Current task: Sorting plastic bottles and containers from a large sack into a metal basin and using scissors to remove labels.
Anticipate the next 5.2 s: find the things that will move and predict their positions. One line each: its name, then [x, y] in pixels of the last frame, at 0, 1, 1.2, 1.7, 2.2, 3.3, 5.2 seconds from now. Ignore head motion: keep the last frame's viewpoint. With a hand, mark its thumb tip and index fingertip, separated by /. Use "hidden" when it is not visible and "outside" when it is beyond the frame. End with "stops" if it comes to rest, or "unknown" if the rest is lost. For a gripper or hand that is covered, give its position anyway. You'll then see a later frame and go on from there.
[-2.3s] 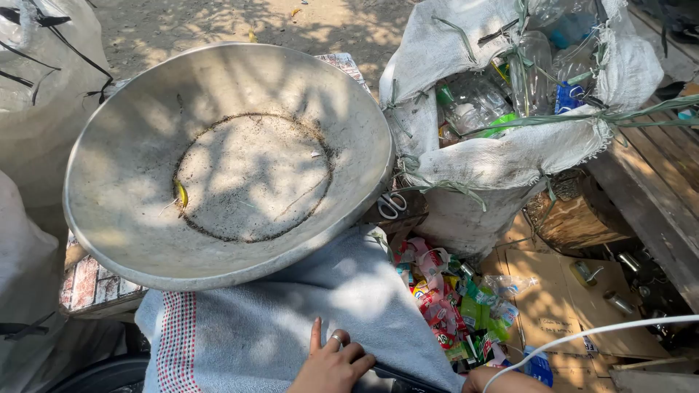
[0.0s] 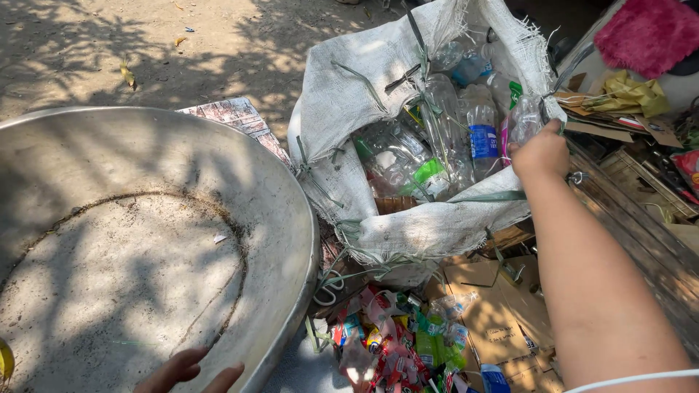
pink-label Pomelo soda bottle: [522, 126] [140, 285] [102, 294] [33, 299] stops
small clear bottle with dark blue label: [483, 133] [479, 144] [487, 144] [423, 99] [181, 249] stops
small bottle with orange-yellow Royal label: hidden hidden hidden hidden [384, 171] [184, 328] [169, 329]
left hand: [235, 369]/[202, 353] [111, 311]/[70, 315] [159, 333]/[96, 314] [207, 330]/[185, 301] [149, 347]/[98, 327] [190, 366]/[142, 335] unknown
right hand: [517, 147]/[554, 131] [469, 169]/[490, 150] [477, 188]/[508, 170] [433, 148]/[451, 117] [388, 187]/[390, 153] [378, 187]/[383, 187] [449, 172]/[452, 160]

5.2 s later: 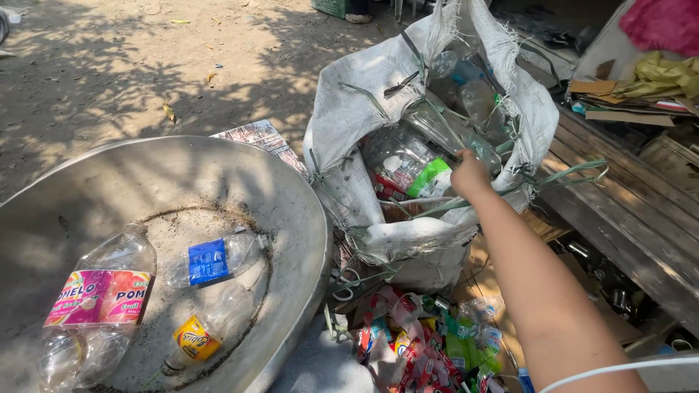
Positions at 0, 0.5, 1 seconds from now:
large clear bottle with green label: [413, 169] [410, 172] [372, 185]
right hand: [454, 171]/[456, 159] [434, 188]/[445, 182] [448, 185]/[460, 168]

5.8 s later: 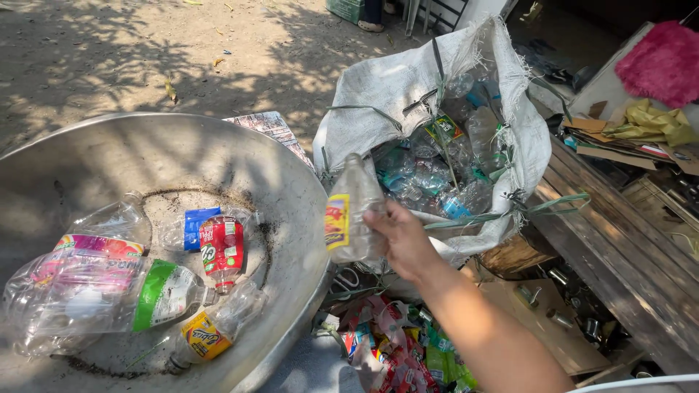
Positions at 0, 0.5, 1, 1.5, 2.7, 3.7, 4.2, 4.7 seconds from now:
clear bottle with yellow and red label: [352, 216] [181, 317] [168, 302] [150, 310] stops
teal-label Pure water bottle: [395, 169] [395, 169] [387, 157] [395, 171] [191, 258] stops
water bottle with light blue label: hidden hidden hidden hidden [179, 323] [181, 343] [181, 341] [171, 344]
clear bottle with lime green label: hidden hidden hidden hidden hidden hidden [409, 201] [439, 244]
left hand: outside/[102, 362] [191, 338]/[154, 318] [249, 318]/[233, 290] [254, 317]/[241, 285] [239, 327]/[216, 303] [225, 356]/[191, 325] [223, 347]/[174, 331] [246, 353]/[210, 331]
right hand: [367, 213]/[363, 208] [385, 177]/[390, 149] [408, 179]/[397, 159] [427, 171]/[416, 154] [379, 165]/[379, 157] [371, 169]/[366, 162] [420, 175]/[417, 170] [410, 195]/[411, 184]

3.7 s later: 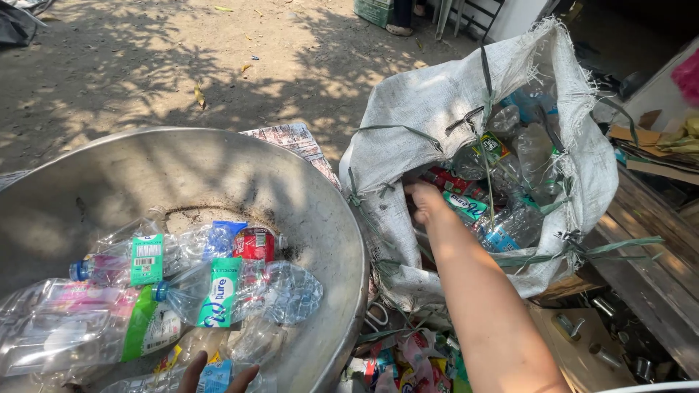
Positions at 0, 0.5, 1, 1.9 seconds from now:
clear bottle with lime green label: hidden [453, 231] [486, 282] [490, 311]
clear bottle with black and orange label: hidden [443, 186] [443, 195] [457, 201]
left hand: [250, 389]/[217, 356] [249, 383]/[201, 363] [274, 392]/[238, 366] [473, 338]/[449, 331]
right hand: [409, 192]/[403, 184] [466, 203]/[463, 198] [454, 226]/[455, 212] [472, 237]/[466, 231]

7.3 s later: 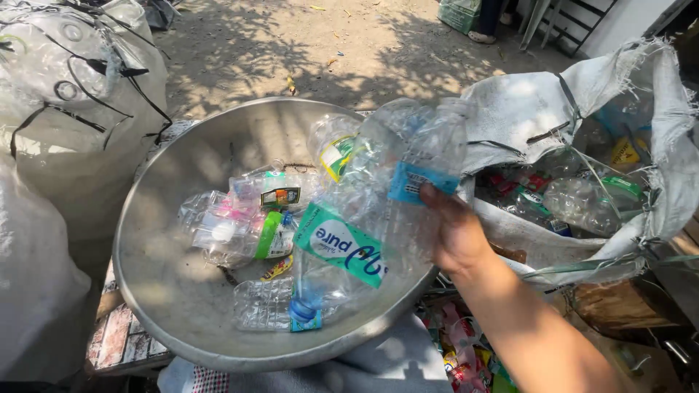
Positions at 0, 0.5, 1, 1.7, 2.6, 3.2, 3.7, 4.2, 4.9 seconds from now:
bunch of clear labelled bottles: [377, 202] [258, 222] stops
large clear Sprite bottle: [584, 202] [584, 202] [584, 202] [600, 156] [314, 239] [309, 255] stops
small red-label C2 bottle: hidden hidden hidden hidden [534, 177] [534, 177] [534, 177] [527, 182] [495, 171]
right hand: [423, 186]/[407, 173] [455, 225]/[456, 205] [585, 211]/[575, 194] [622, 185]/[637, 164] [332, 281]/[329, 249] [477, 269]/[471, 251] [533, 199]/[533, 190] [528, 193]/[545, 186] [521, 190]/[522, 194]

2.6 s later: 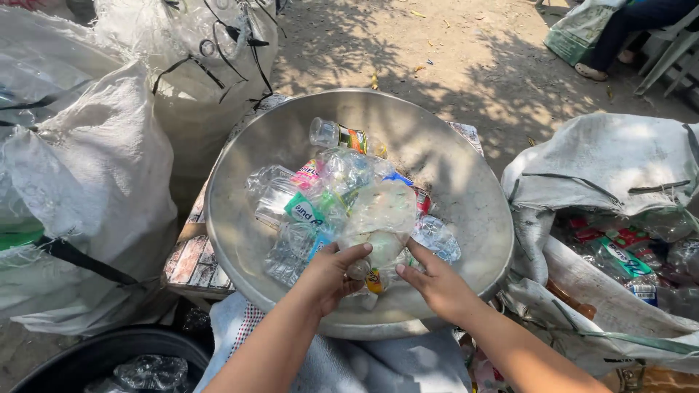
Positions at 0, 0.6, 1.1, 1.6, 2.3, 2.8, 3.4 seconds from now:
large clear Sprite bottle: [377, 227] [367, 241] stops
small red-label C2 bottle: [625, 238] [625, 238] [625, 238] [609, 232] [588, 207] [466, 164] [468, 151]
crumpled water bottle with teal label: [623, 260] [623, 260] [623, 260] [623, 260] [623, 260] [613, 248] [634, 243]
right hand: [396, 267]/[397, 238] [541, 300]/[538, 281] [615, 249]/[618, 241] [608, 244]/[629, 241] [611, 234]/[609, 239] [601, 266]/[608, 273] [647, 255]/[637, 256]

